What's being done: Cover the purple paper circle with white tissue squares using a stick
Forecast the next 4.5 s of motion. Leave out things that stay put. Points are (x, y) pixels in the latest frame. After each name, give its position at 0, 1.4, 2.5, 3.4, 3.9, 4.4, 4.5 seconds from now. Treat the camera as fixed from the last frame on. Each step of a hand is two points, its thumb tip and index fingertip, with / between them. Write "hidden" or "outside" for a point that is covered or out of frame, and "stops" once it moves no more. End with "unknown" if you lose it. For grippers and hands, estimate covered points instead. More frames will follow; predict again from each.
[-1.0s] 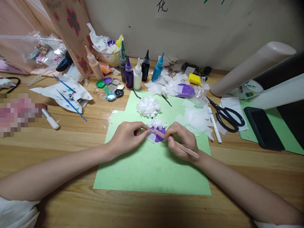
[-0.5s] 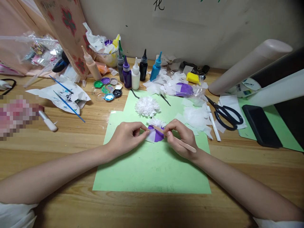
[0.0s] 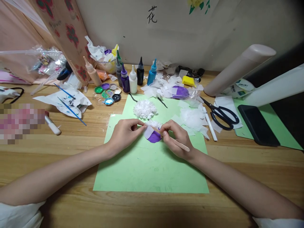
wooden craft stick: (171, 139) (164, 132) (166, 126) (168, 125) (166, 126) (175, 125) (200, 115)
white tissue square: (149, 132) (147, 124) (148, 125) (149, 125) (149, 125) hidden hidden
left hand: (145, 126)/(146, 127) (144, 123)/(143, 125) (140, 123)/(143, 123) stops
right hand: (164, 132)/(162, 134) (157, 127)/(161, 134) (158, 121)/(163, 129) (160, 121)/(164, 129) (159, 121)/(164, 128) (165, 116)/(167, 124) (177, 106)/(172, 115)

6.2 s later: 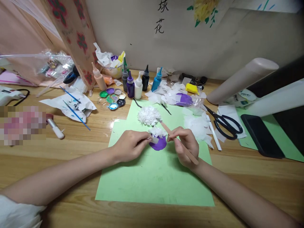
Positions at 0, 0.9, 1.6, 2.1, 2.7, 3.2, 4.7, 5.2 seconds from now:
wooden craft stick: (180, 143) (179, 150) (179, 146) (174, 152) (175, 147) (175, 147) (207, 133) (199, 140)
white tissue square: (154, 140) (149, 138) (153, 137) (153, 138) (156, 134) (156, 134) hidden hidden
white tissue square: hidden hidden hidden hidden hidden hidden (196, 128) (176, 137)
left hand: (151, 140)/(152, 144) (147, 136)/(144, 139) (152, 134)/(150, 134) (153, 134)/(151, 134) (152, 132)/(149, 133) (152, 132)/(149, 133) (144, 121)/(145, 128) (150, 131)/(151, 133)
right hand: (176, 138)/(171, 138) (176, 141)/(172, 154) (177, 137)/(171, 150) (169, 145)/(166, 155) (170, 138)/(168, 152) (170, 137)/(168, 151) (201, 133)/(200, 131) (184, 141)/(188, 140)

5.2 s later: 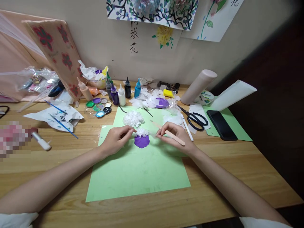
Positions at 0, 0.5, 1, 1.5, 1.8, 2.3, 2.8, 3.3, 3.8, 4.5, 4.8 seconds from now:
wooden craft stick: (169, 134) (155, 136) (166, 138) (161, 143) (160, 142) (148, 130) (176, 123) (178, 125) (184, 125) (172, 124) (171, 128)
white tissue square: (153, 134) (142, 136) (144, 136) (142, 135) (142, 134) (139, 132) hidden hidden hidden hidden hidden
white tissue square: hidden hidden hidden hidden hidden hidden hidden hidden (174, 122) (163, 126) (162, 129)
left hand: (133, 131)/(135, 134) (139, 143)/(139, 140) (138, 141)/(137, 138) (135, 137)/(128, 145) stops
right hand: (159, 136)/(162, 135) (148, 139)/(150, 138) (161, 135)/(158, 141) (159, 137)/(157, 150) (156, 135)/(155, 148) (143, 119)/(150, 135) (168, 127)/(169, 124) (174, 126)/(173, 126) (180, 127)/(179, 126) (167, 127)/(167, 124) (165, 134)/(166, 129)

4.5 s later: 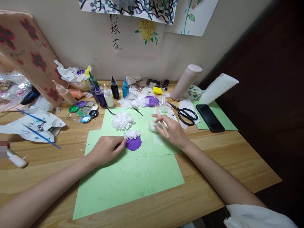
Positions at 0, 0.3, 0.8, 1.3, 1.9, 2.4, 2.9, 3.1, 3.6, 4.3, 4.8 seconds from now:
wooden craft stick: (162, 123) (162, 127) (167, 125) (141, 139) (146, 154) (142, 144) (141, 139) (157, 133) (165, 126) (139, 141) (149, 149)
white tissue square: (153, 126) (153, 129) (155, 129) (130, 139) (130, 140) (126, 139) (128, 137) hidden hidden hidden hidden
white tissue square: (152, 127) (146, 128) stops
white tissue square: hidden hidden hidden hidden hidden hidden hidden hidden (154, 128) (128, 144) (130, 144)
left hand: (125, 142)/(118, 149) (126, 142)/(118, 149) (124, 141)/(118, 149) (125, 143)/(124, 144) (125, 142)/(123, 142) (125, 141)/(124, 142) (123, 145)/(127, 144) (123, 145)/(129, 142) (123, 147)/(129, 144) (123, 141)/(127, 143) (127, 145)/(128, 141)
right hand: (157, 126)/(157, 124) (156, 133)/(157, 129) (160, 129)/(160, 128) (134, 141)/(136, 141) (139, 152)/(142, 160) (134, 135)/(138, 149) (136, 131)/(142, 146) (148, 135)/(152, 139) (160, 129)/(160, 129) (131, 142)/(134, 144) (146, 148)/(146, 155)

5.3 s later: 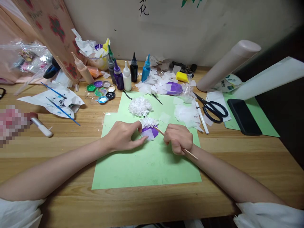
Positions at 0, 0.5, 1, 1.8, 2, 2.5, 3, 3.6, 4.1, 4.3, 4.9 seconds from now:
wooden craft stick: (175, 142) (177, 146) (165, 142) (168, 131) (187, 116) (177, 116) (177, 117) (183, 122) (172, 133) (165, 128) (183, 121)
white tissue square: (164, 118) (164, 118) (164, 118) (164, 118) (164, 118) (164, 118) (166, 119) (150, 126) (150, 126) (149, 125) hidden
white tissue square: (148, 134) (149, 132) (148, 127) (147, 125) hidden hidden hidden hidden hidden hidden hidden
left hand: (146, 139)/(140, 133) (143, 131)/(140, 131) (143, 127)/(138, 128) (140, 124)/(133, 132) (139, 124)/(131, 132) (139, 124)/(130, 131) (139, 124)/(130, 131) (139, 124)/(132, 132) stops
right hand: (173, 138)/(170, 148) (176, 141)/(171, 151) (158, 136)/(160, 146) (160, 121)/(165, 138) (174, 117)/(175, 122) (172, 119)/(172, 119) (171, 123)/(172, 121) (170, 120)/(170, 126) (160, 129)/(166, 140) (155, 122)/(163, 136) (171, 121)/(177, 129)

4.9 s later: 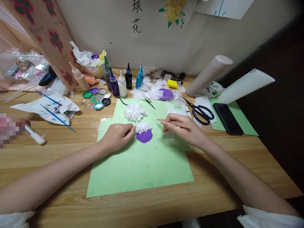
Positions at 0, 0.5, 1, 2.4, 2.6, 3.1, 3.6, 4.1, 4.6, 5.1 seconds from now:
wooden craft stick: (173, 124) (181, 139) (166, 124) (169, 133) (164, 126) (166, 128) (166, 127) (187, 114) (182, 120) (171, 127)
white tissue square: hidden (165, 135) (148, 129) (148, 129) (148, 129) (148, 128) (148, 127) hidden hidden hidden
white tissue square: hidden hidden hidden hidden hidden hidden hidden hidden (173, 120) (157, 134)
right hand: (163, 125)/(169, 132) (174, 141)/(176, 141) (157, 126)/(161, 126) (165, 124)/(165, 140) (158, 116)/(162, 134) (161, 118)/(166, 136) (158, 117)/(163, 135) (183, 109)/(178, 117) (174, 122)/(175, 122) (165, 131)/(169, 130)

